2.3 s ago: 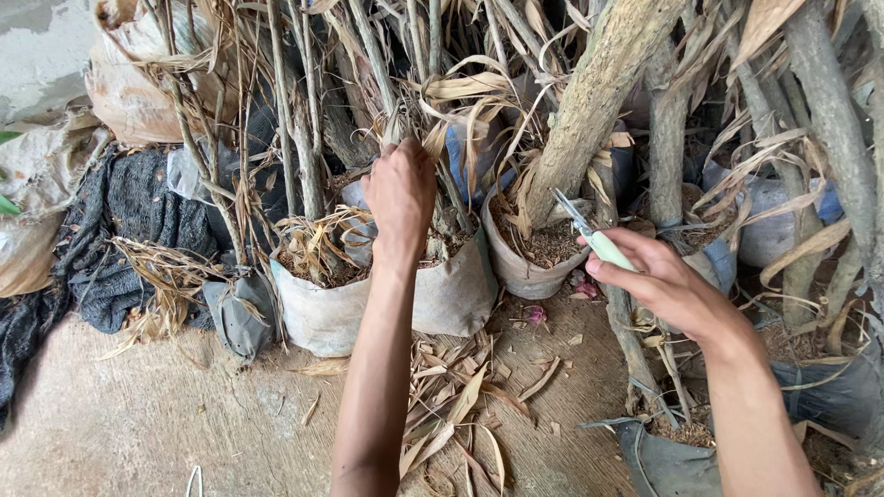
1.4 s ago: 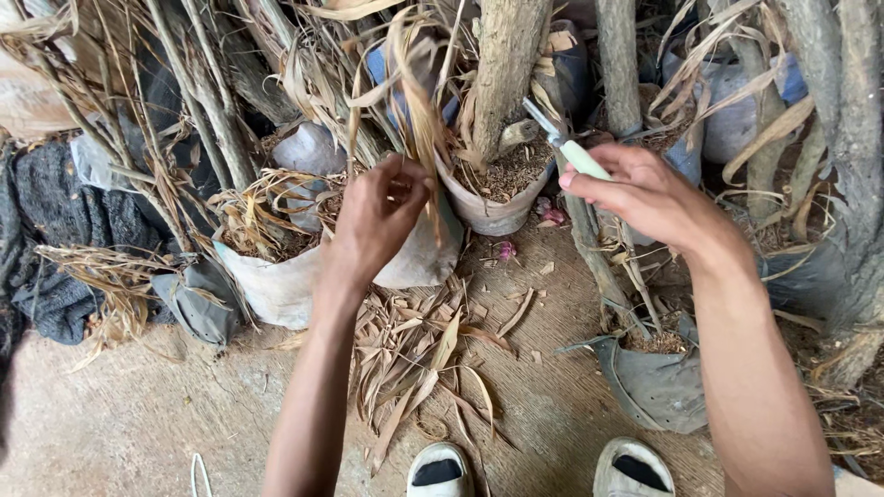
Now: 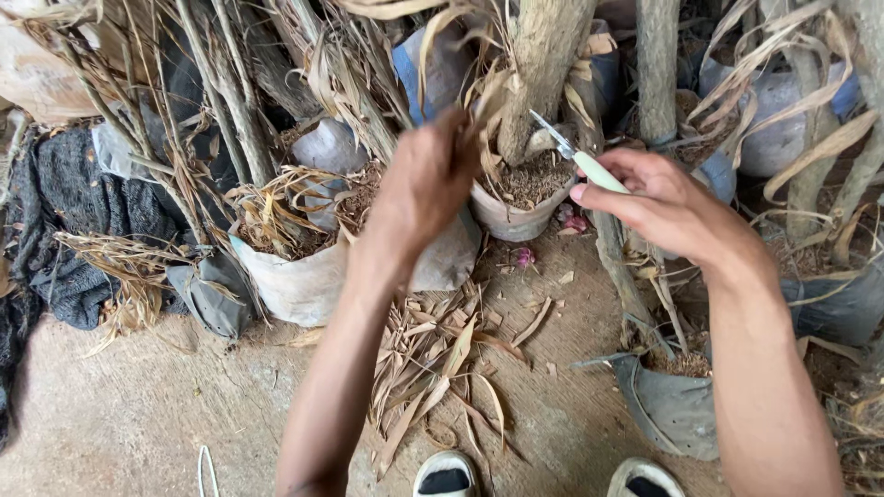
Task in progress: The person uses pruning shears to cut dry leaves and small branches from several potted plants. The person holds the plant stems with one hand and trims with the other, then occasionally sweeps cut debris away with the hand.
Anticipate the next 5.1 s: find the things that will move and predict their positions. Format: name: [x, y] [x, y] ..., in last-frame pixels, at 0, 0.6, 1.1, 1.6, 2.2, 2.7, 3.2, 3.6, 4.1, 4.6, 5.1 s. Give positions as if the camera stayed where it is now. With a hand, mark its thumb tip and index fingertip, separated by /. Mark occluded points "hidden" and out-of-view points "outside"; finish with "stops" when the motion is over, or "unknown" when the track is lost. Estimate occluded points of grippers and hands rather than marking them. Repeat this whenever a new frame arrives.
pale green pruning shears: [583, 160] [580, 195] [538, 188] [549, 185] [543, 233] [534, 230] [503, 240] [509, 226] [511, 247] [537, 231] [509, 235]
bunch of long dry leaves: [477, 97] [437, 149] [433, 155] [445, 155] [456, 172] [448, 174] [448, 179] [468, 172] [465, 172] [457, 182] [456, 128]
left hand: [466, 143]/[470, 150] [449, 230]/[469, 229] [451, 220]/[471, 228] [439, 215]/[451, 213] [452, 240]/[459, 248] [442, 244]/[448, 252] [457, 248]/[463, 241] [462, 251]/[465, 248] [462, 257]/[465, 240] [460, 255]/[464, 250] [463, 257]/[468, 256]
right hand: [581, 197]/[586, 186] [578, 230]/[579, 217] [540, 231]/[553, 207] [551, 229]/[562, 201] [546, 270]/[555, 233] [541, 269]/[554, 241] [502, 272]/[516, 250] [513, 256]/[532, 247] [507, 280]/[529, 261] [535, 266]/[554, 251] [510, 261]/[531, 262]

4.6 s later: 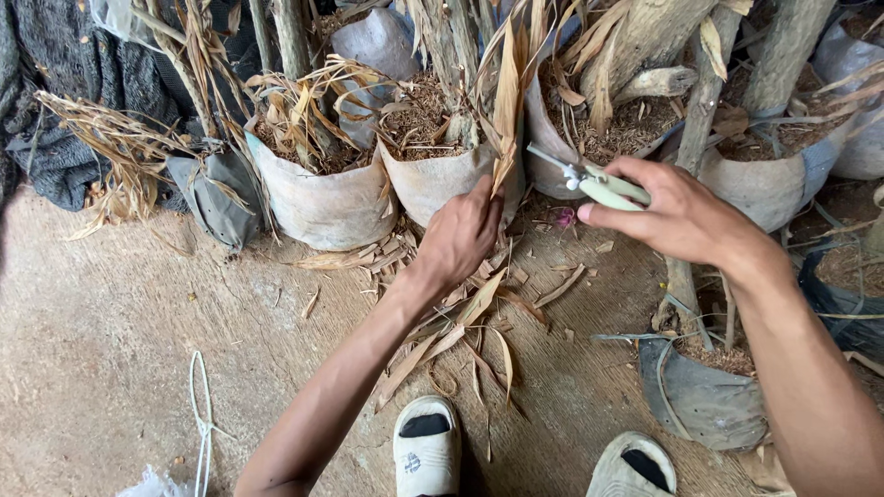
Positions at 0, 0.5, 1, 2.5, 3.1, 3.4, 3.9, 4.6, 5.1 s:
pale green pruning shears: [591, 182] [554, 182] [613, 159] [655, 56] [668, 31] [622, 13] [545, 12] outside [557, 54]
bunch of long dry leaves: [507, 110] [521, 41] [521, 41] outside outside outside outside outside outside
left hand: [495, 197]/[497, 192] [498, 199]/[501, 199] [470, 222]/[449, 216] outside [507, 2]/outside outside outside outside [444, 8]/outside
right hand: [584, 221]/[601, 208] [554, 212]/[569, 217] [599, 194]/[619, 178] [641, 122]/[697, 110] [653, 70]/[699, 73] [615, 54]/[637, 64] [538, 37]/[566, 79] [545, 18]/[577, 70] [547, 79]/[592, 73]

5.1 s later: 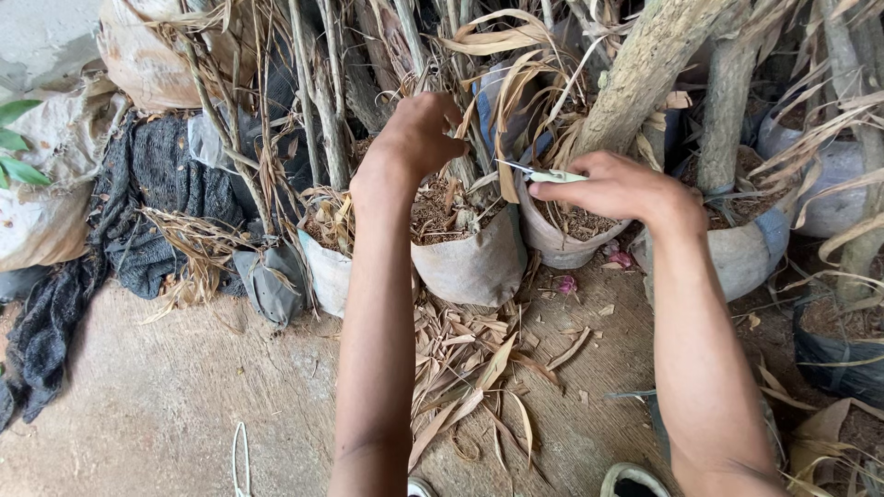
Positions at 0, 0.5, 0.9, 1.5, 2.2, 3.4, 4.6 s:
pale green pruning shears: [544, 175] [566, 153] [536, 148] [533, 148] [518, 125] [562, 134] [585, 128]
left hand: [462, 152]/[459, 123] [472, 122]/[479, 115] [473, 125]/[482, 108] [445, 99]/[453, 93] [465, 109]/[474, 101] [466, 106]/[474, 105] [474, 110]/[485, 106]
right hand: [537, 195]/[574, 185] [561, 172]/[596, 188] [526, 155]/[550, 179] [534, 162]/[558, 195] [520, 136]/[538, 175] [563, 135]/[579, 182] [590, 91]/[572, 142]

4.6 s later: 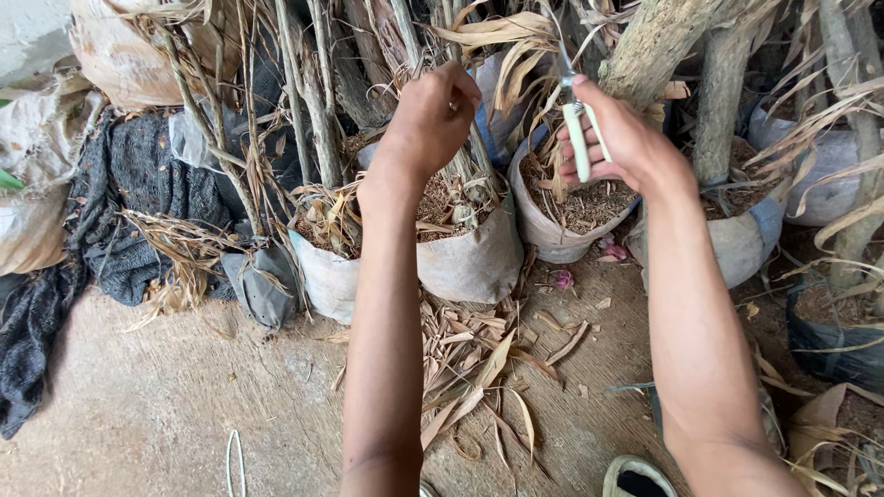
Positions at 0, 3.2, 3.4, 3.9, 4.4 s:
pale green pruning shears: [576, 117] [464, 221] [461, 223] [450, 220] [416, 222]
pile of dry leaf cuttings: [470, 362] [488, 364] [540, 358] [570, 310] [570, 310]
left hand: [462, 102]/[474, 98] [484, 167]/[461, 179] [479, 172]/[466, 187] [492, 177]/[473, 195] [458, 182]/[442, 197]
right hand: [580, 79]/[563, 133] [474, 428]/[444, 418] [542, 373]/[526, 372] [476, 361]/[460, 335] [452, 397]/[429, 361]

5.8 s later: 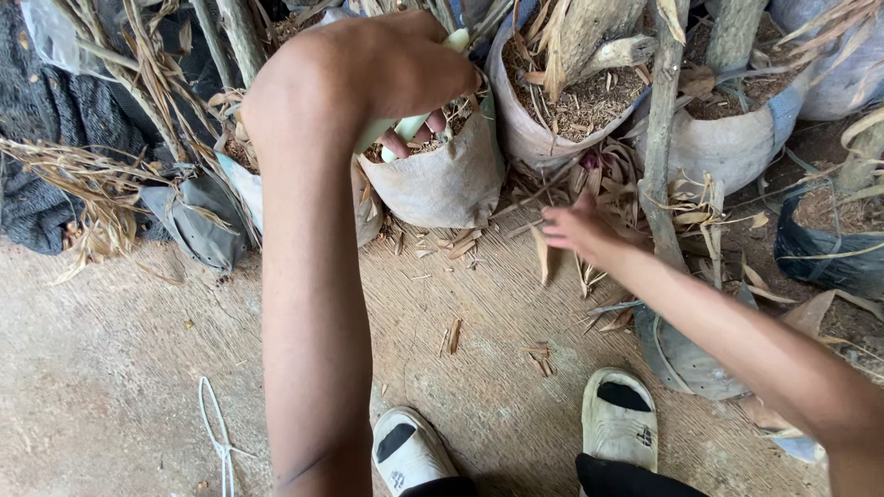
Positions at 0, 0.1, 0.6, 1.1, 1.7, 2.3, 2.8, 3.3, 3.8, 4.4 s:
pale green pruning shears: [421, 104] [420, 104] [425, 94] [458, 137] [428, 110] [392, 44] [354, 52] outside [315, 2] [404, 118]
pile of dry leaf cuttings: [601, 214] [607, 219] [567, 176] stops
left hand: [442, 77]/[436, 66] [445, 78]/[439, 55] [467, 83]/[449, 65] [495, 110]/[481, 130] [478, 52]/[459, 74] outside [283, 112]/[275, 122] [301, 164]/[293, 139] [142, 110]/[218, 89] [224, 49]/[249, 41]
right hand: [546, 217]/[586, 190] [515, 240]/[555, 191] [491, 225]/[489, 207] [523, 277]/[518, 283] [586, 183]/[590, 186] [371, 102]/[358, 60] [367, 92]/[362, 86] [335, 28]/[300, 28] [317, 48]/[277, 18] [398, 118]/[394, 156]

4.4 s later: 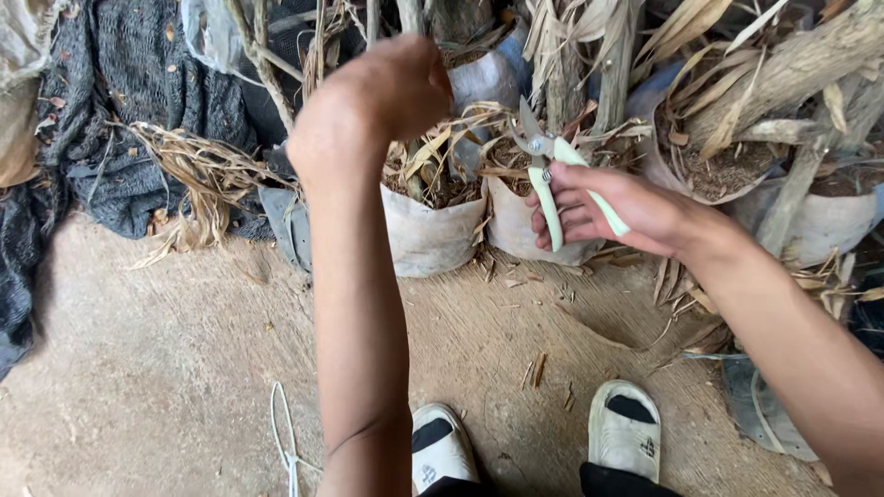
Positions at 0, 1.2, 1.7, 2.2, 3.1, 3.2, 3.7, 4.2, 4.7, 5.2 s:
pale green pruning shears: [555, 168] [509, 132] [526, 150] [534, 139] [545, 117] [549, 109] [549, 143] [561, 103] [538, 89] [618, 102]
small curled dry leaves: [453, 131] [454, 119] [482, 110] [485, 110] [495, 91] [493, 87] [494, 91] [491, 88] [488, 96] [500, 85]
left hand: [425, 89]/[438, 82] [424, 126]/[430, 125] [446, 115]/[454, 120] [444, 121]/[454, 125] [464, 72]/[490, 52] [460, 68]/[488, 52] [457, 67]/[487, 57] [457, 54]/[486, 51] [465, 60]/[488, 57] [467, 75]/[487, 73]
right hand: [557, 169]/[529, 199] [499, 155]/[517, 184] [516, 159]/[521, 191] [525, 154]/[529, 186] [539, 117]/[533, 153] [542, 115]/[536, 150] [542, 152]/[547, 171] [557, 150]/[605, 75] [535, 113]/[576, 93] [602, 152]/[671, 81]

